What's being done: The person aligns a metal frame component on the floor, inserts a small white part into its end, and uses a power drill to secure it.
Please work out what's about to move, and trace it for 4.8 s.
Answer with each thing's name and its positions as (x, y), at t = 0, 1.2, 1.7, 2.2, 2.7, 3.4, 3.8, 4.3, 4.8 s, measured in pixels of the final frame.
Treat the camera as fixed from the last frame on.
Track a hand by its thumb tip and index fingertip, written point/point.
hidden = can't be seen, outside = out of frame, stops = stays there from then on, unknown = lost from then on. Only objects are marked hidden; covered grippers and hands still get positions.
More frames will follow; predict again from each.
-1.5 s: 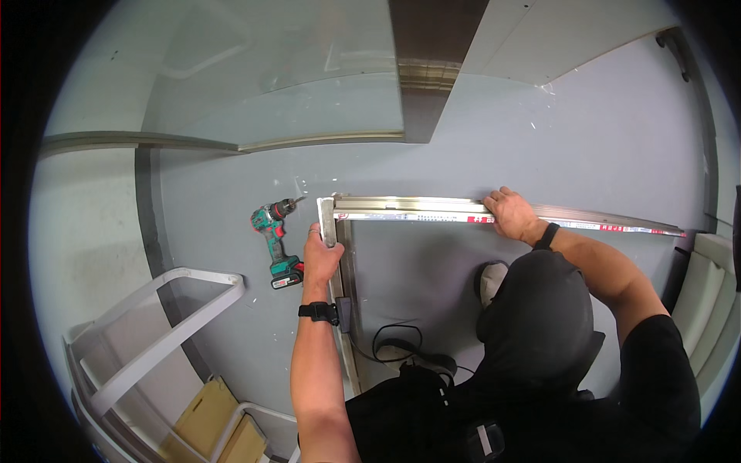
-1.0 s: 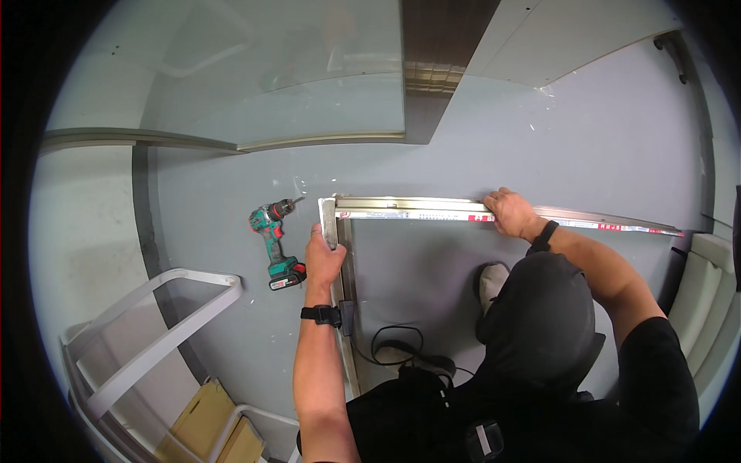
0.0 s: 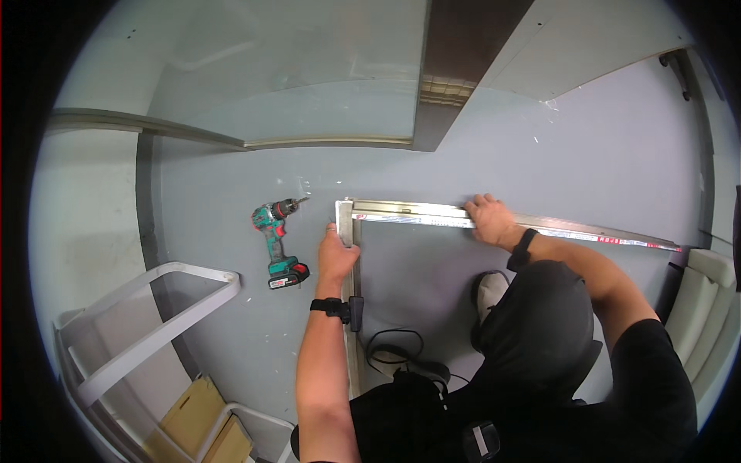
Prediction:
metal frame channel with white sealant edges: (351, 289) (364, 273) (364, 270) (366, 273) (366, 293) (380, 260) (386, 264) (377, 334) (412, 437)
aluminium track rail with red-printed film: (498, 222) (502, 222) (507, 225) (507, 216) (492, 224) (454, 215) (454, 229) (474, 281) hidden
left hand: (351, 244)/(338, 228) (365, 230)/(351, 213) (366, 231)/(353, 210) (372, 235)/(353, 213) (343, 301)/(331, 275) (386, 276)/(370, 255) (386, 288)/(369, 274) (386, 364)/(365, 349) outside
right hand: (476, 226)/(471, 211) (427, 218)/(425, 210) (428, 221)/(423, 213) (422, 228)/(416, 207) (441, 221)/(436, 193) (412, 216)/(412, 181) (400, 209)/(408, 193) (431, 282)/(407, 191) (502, 406)/(456, 318)

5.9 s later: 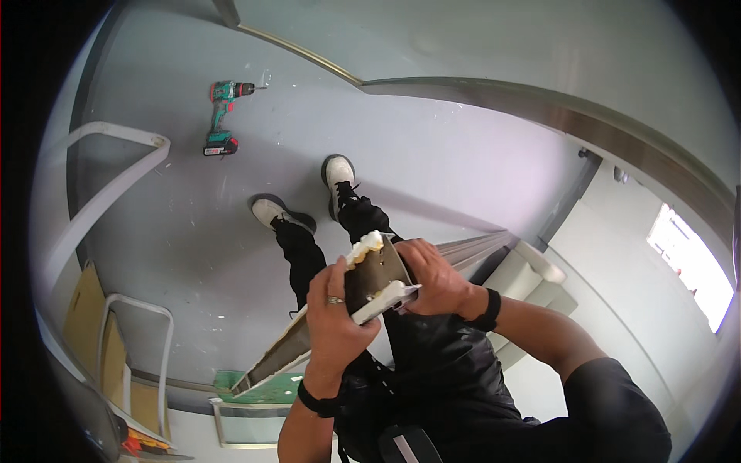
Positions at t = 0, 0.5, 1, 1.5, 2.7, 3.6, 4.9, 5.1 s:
metal frame channel with white sealant edges: (318, 318) (319, 316) (326, 331) (330, 333) (306, 299) (295, 282) (348, 350) (346, 348)
aluminium track rail with red-printed film: (457, 253) (470, 250) (473, 250) (450, 261) (408, 239) (455, 226) (424, 273) (424, 270)
left hand: (368, 311)/(342, 258) (359, 307)/(337, 254) (385, 313)/(363, 262) (391, 321)/(370, 267) (355, 279)/(358, 232) (353, 245)/(334, 195) (419, 344)/(392, 290) (418, 341)/(390, 287)
right hand: (398, 299)/(392, 248) (405, 287)/(404, 239) (424, 295)/(413, 238) (432, 300)/(420, 241) (393, 252)/(381, 202) (369, 230)/(359, 178) (436, 327)/(433, 267) (435, 328)/(431, 265)

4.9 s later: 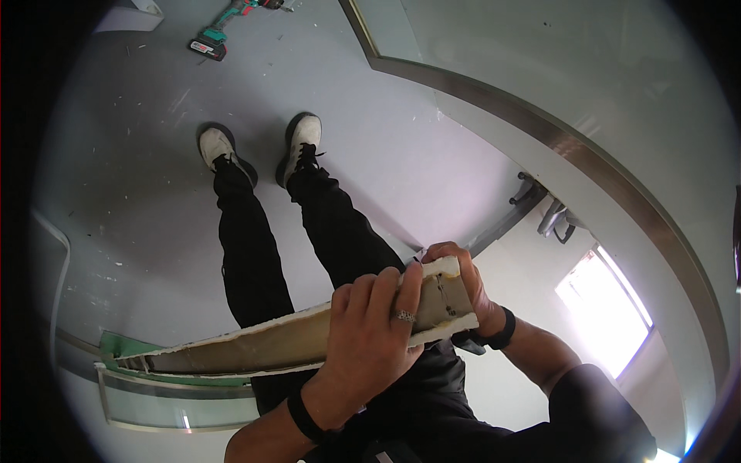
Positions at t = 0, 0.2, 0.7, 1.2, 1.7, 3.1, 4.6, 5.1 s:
left hand: (408, 338)/(419, 266) (405, 335)/(418, 261) (399, 333)/(412, 263) (393, 308)/(408, 259) (392, 306)/(406, 253) (392, 315)/(406, 249) (385, 305)/(400, 250) (388, 304)/(402, 252)
right hand: (424, 320)/(434, 253) (422, 321)/(432, 250) (416, 321)/(427, 252) (416, 323)/(432, 249) (419, 330)/(427, 245) (410, 325)/(425, 244) (411, 324)/(418, 242) (413, 326)/(417, 246)

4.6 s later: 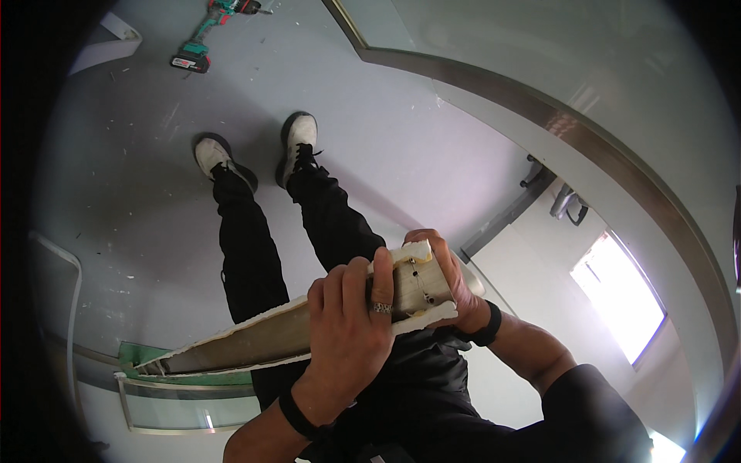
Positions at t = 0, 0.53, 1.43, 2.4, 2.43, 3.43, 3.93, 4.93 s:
metal frame channel with white sealant edges: (296, 331) (297, 333) (295, 331) (272, 327) (266, 329) (294, 354) (295, 342) (291, 335)
aluminium track rail with red-printed film: hidden hidden hidden (421, 260) (421, 263) (406, 249) (412, 246) hidden
left hand: (375, 304)/(381, 250) (378, 303)/(384, 252) (386, 307)/(382, 248) (360, 317)/(368, 227) (355, 315)/(362, 222) (380, 320)/(379, 271) (380, 308)/(376, 266) (375, 300)/(375, 257)
right hand: (405, 321)/(408, 238) (407, 323)/(408, 242) (400, 313)/(420, 237) (393, 298)/(406, 232) (392, 297)/(406, 232) (399, 308)/(405, 238) (405, 316)/(408, 242) (404, 314)/(406, 231)

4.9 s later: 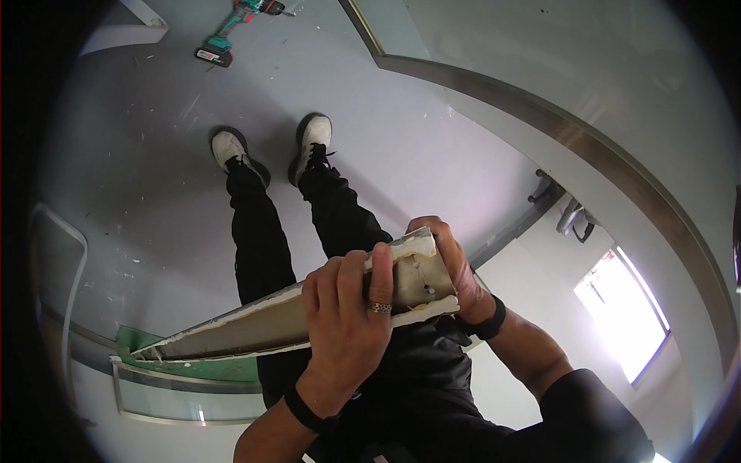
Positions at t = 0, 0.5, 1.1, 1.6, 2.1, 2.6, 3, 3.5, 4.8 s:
left hand: (378, 292)/(380, 244) (370, 286)/(381, 239) (368, 287)/(380, 240) (372, 288)/(378, 230) (369, 288)/(380, 231) (378, 304)/(389, 256) (377, 312)/(391, 262) (379, 316)/(394, 271) (385, 309)/(403, 274)
right hand: (405, 308)/(412, 227) (402, 306)/(408, 231) (402, 309)/(409, 231) (402, 305)/(406, 227) (402, 306)/(408, 227) (407, 329)/(423, 230) (407, 332)/(415, 244) (406, 337)/(415, 247) (415, 324)/(425, 225)

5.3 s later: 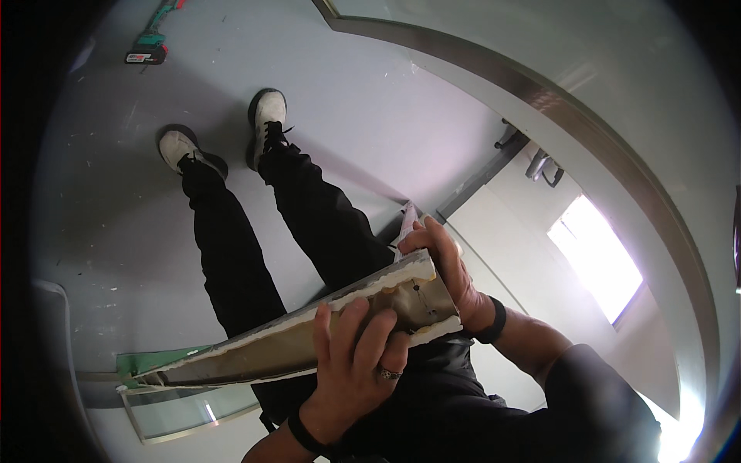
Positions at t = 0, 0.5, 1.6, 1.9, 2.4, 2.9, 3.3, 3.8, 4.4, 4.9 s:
metal frame channel with white sealant edges: (301, 344) (293, 339) (233, 337) (229, 332) (226, 334) (228, 332) (227, 315) (223, 313) (208, 320) (207, 312)
aluminium track rail with red-printed film: (409, 223) (415, 217) (449, 240) (457, 246) (462, 242) (451, 235) (450, 229) (449, 222) hidden hidden
left hand: (391, 335)/(393, 341) (380, 334)/(393, 332) outside outside outside unknown
right hand: (399, 297)/(426, 217) (397, 309)/(403, 223) (362, 236)/(375, 180) (359, 233)/(373, 176) (357, 233)/(370, 175) (351, 232)/(363, 173) (355, 218)/(353, 168) (344, 215)/(356, 157) (348, 200)/(359, 147) (347, 193)/(358, 142)

